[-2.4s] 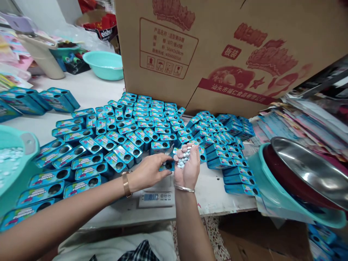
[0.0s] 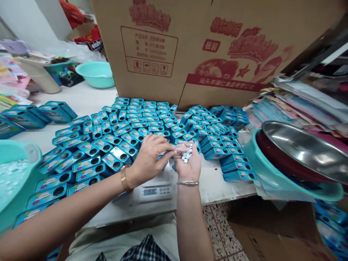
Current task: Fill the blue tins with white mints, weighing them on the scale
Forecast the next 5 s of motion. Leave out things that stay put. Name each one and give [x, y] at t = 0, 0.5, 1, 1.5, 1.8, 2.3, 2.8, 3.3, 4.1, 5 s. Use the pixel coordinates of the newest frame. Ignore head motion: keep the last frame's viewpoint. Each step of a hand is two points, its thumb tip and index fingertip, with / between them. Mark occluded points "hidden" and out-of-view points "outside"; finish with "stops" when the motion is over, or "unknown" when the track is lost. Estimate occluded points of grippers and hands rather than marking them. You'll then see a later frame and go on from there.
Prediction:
handful of white mints: [186, 154] [199, 158] [202, 165] [237, 182] [238, 185] [208, 175] [204, 169] [185, 156] [186, 155] [171, 154]
blue mint tin: hidden [158, 162] [158, 162] [199, 176] [189, 170] stops
blue mint tin: hidden [121, 190] [121, 190] [121, 190] [119, 192] [115, 195] [158, 164] [154, 164] [156, 165] [165, 150]
left hand: [174, 154]/[176, 155] [151, 133]/[150, 134] [158, 165]/[158, 150] [196, 183]/[195, 172] [191, 177]/[185, 142] [123, 196]/[126, 182] [161, 172]/[165, 158] [142, 173]/[138, 149] [157, 172]/[158, 157] [164, 153]/[169, 151]
right hand: [195, 141]/[193, 144] [206, 145]/[206, 149] [210, 151]/[211, 154] [247, 170]/[247, 171] [247, 172]/[248, 174] [214, 161]/[214, 162] [209, 155]/[210, 156] [195, 143]/[192, 146] [195, 143]/[192, 146] [178, 144]/[177, 145]

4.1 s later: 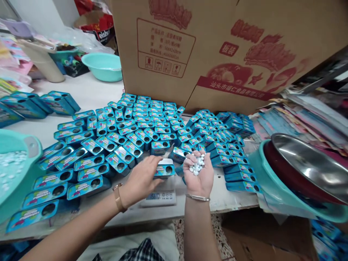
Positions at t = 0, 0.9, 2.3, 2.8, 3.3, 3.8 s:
handful of white mints: [196, 164] [179, 161] [205, 171] [199, 168] [184, 165] [205, 167]
blue mint tin: [163, 170] [175, 157] [162, 170] stops
left hand: [163, 178]/[165, 162] [175, 161]/[181, 158] [147, 173]/[134, 144] [140, 175]/[136, 152] [177, 168]/[180, 164] [175, 164]/[175, 164]
right hand: [207, 152]/[203, 155] [187, 151]/[186, 152] [214, 160]/[214, 161] [206, 155]/[207, 157] [193, 153]/[190, 157] [212, 157]/[214, 158]

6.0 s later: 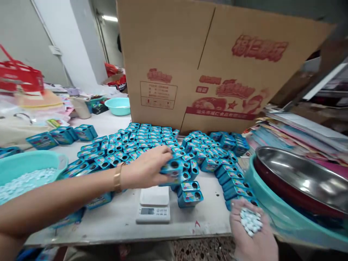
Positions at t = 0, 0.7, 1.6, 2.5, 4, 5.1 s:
handful of white mints: hidden [194, 189] [173, 169] [178, 168] [182, 174] [202, 187]
blue mint tin: [172, 166] [150, 177] [150, 172] [153, 175] stops
blue mint tin: [169, 178] [132, 196] hidden [119, 207] stops
left hand: [176, 178]/[173, 165] [130, 202]/[140, 189] [149, 182]/[153, 162] [157, 182]/[159, 165] [148, 172]/[144, 175] [144, 177]/[146, 164]

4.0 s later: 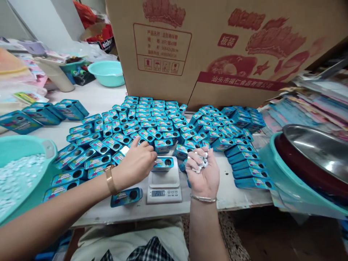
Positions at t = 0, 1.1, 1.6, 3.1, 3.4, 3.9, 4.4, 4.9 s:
handful of white mints: [200, 162] [225, 177] [192, 170] [215, 168] [217, 167] [220, 169] [228, 173] [274, 197]
blue mint tin: [163, 164] [163, 164] [165, 160] [165, 167] [164, 168] [164, 168] [169, 174] [214, 194]
left hand: [157, 161]/[153, 164] [153, 168]/[155, 152] [163, 165]/[167, 156] [164, 173]/[164, 156] [149, 166]/[137, 130] [157, 172]/[154, 143] [165, 181]/[170, 171] [215, 202]/[213, 187]
right hand: [210, 149]/[209, 152] [233, 162]/[235, 166] [201, 158]/[198, 159] [223, 156]/[224, 158] [227, 158]/[227, 158] [230, 159]/[230, 158] [239, 163]/[240, 163] [289, 190]/[294, 191]

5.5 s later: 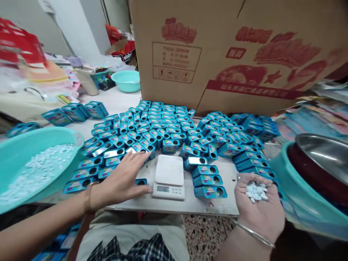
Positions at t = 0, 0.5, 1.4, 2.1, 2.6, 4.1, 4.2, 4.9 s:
handful of white mints: [256, 192] [227, 175] [199, 157] [197, 159] [182, 163] [210, 162] [210, 162] [205, 163]
blue mint tin: [137, 184] [158, 169] [168, 159] [169, 161] [175, 152] [168, 154] stops
left hand: [152, 188]/[155, 156] [157, 173]/[161, 165] [137, 173]/[125, 146] [166, 167]/[167, 156] [172, 155]/[185, 146] [141, 150]/[131, 128] [142, 153]/[134, 132] [166, 164]/[163, 144]
right hand: [267, 182]/[271, 182] [233, 164]/[237, 165] [207, 146]/[206, 148] [207, 147]/[204, 151] [189, 153]/[187, 151] [217, 153]/[218, 153] [216, 153]/[217, 153] [213, 155]/[212, 154]

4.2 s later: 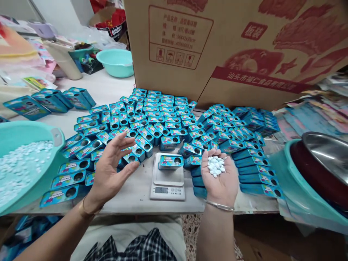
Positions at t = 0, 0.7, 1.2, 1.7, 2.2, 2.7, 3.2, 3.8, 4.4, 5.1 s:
handful of white mints: [216, 166] [210, 166] [196, 166] [192, 166] [193, 164] [212, 165] [216, 167] [211, 165] [205, 164] [194, 156]
blue mint tin: [171, 162] [171, 161] [191, 154] [192, 162] [184, 155] [172, 161] [170, 163] [170, 163] [171, 162] [176, 160]
left hand: [139, 161]/[127, 134] [166, 169]/[163, 145] [184, 161]/[194, 152] [183, 164]/[193, 159] [181, 160]/[186, 154] [172, 168]/[170, 156] [131, 167]/[127, 148] [148, 175]/[147, 156] [169, 171]/[169, 149] [185, 160]/[191, 157]
right hand: [224, 156]/[225, 157] [219, 157]/[219, 157] [205, 156]/[203, 155] [198, 154]/[198, 153] [200, 155]/[199, 153] [220, 157]/[222, 155] [225, 157]/[226, 157] [220, 155]/[220, 155] [215, 152]/[214, 154] [206, 143]/[201, 146]

